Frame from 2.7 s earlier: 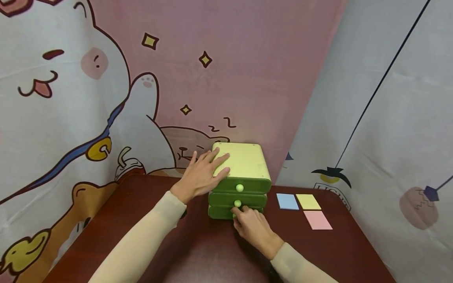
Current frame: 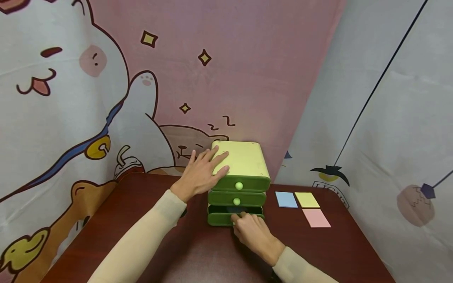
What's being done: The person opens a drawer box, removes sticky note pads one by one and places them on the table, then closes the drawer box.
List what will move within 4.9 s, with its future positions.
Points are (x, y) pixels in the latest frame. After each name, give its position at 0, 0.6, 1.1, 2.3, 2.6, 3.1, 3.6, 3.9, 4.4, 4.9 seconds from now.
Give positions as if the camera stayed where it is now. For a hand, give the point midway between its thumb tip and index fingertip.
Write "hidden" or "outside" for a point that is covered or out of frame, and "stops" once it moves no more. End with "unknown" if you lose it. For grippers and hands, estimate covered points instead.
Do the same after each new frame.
green plastic drawer with round knob: (236, 216) (236, 218) (236, 220) (236, 225) (236, 226) (237, 229) stops
right hand: (239, 225) (241, 232) (241, 236) (242, 246) (243, 248) (244, 253) (244, 257) stops

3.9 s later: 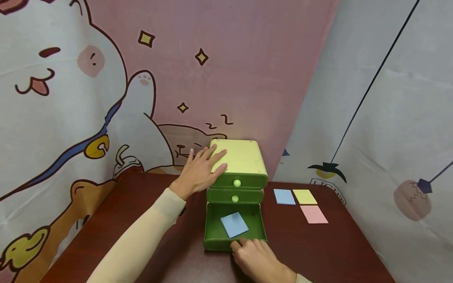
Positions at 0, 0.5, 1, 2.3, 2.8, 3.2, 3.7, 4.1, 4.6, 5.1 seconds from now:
right hand: (243, 253) (242, 254) (242, 255) (239, 247) (243, 235) (244, 232) (242, 232) (238, 233) (236, 236) (235, 237)

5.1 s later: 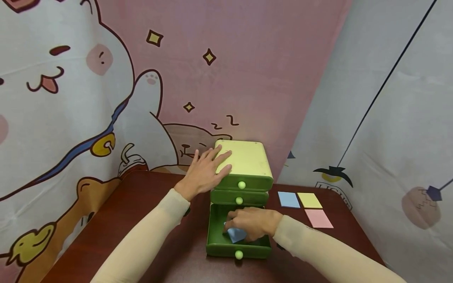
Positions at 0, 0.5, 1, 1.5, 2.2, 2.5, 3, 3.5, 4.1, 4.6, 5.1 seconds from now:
blue sticky note pad: (236, 232) (236, 233) (236, 233) (237, 233) (238, 230) (240, 228) (245, 225) (251, 223) (254, 223) (258, 221) (266, 219)
right hand: (239, 239) (238, 239) (238, 238) (239, 240) (239, 236) (241, 235) (247, 231) (252, 230) (254, 229) (257, 226) (266, 222)

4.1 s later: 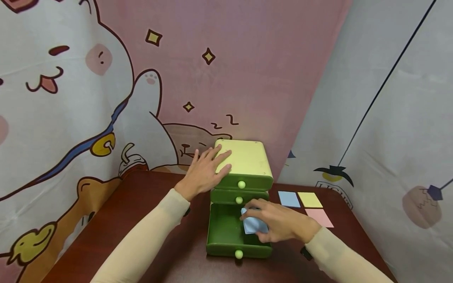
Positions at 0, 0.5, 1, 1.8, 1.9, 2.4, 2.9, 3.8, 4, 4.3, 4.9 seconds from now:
blue sticky note pad: (253, 222) (257, 221) (265, 219) (278, 216) (280, 215) (287, 212) (291, 212) (290, 216) stops
right hand: (254, 228) (257, 226) (266, 221) (280, 217) (281, 216) (289, 212) (295, 213) (295, 219) stops

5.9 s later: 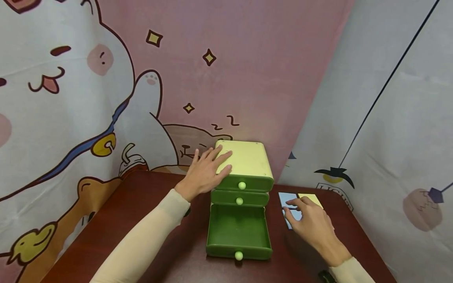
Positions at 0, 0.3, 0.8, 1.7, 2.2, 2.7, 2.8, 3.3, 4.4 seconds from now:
right hand: (291, 207) (284, 212) (271, 223) (248, 251) (243, 260) (241, 262) (241, 262) (243, 260) (245, 248)

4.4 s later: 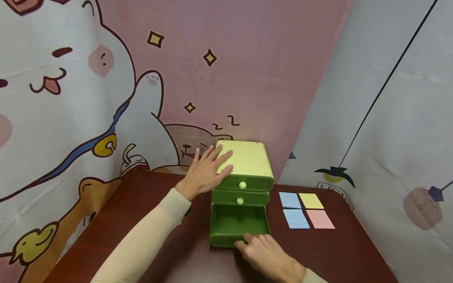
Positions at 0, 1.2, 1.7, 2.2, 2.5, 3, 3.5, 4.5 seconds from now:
green plastic drawer with round knob: (240, 227) (240, 219) (239, 216) (239, 213) (239, 212) stops
right hand: (246, 247) (246, 231) (246, 226) (244, 221) (244, 218) stops

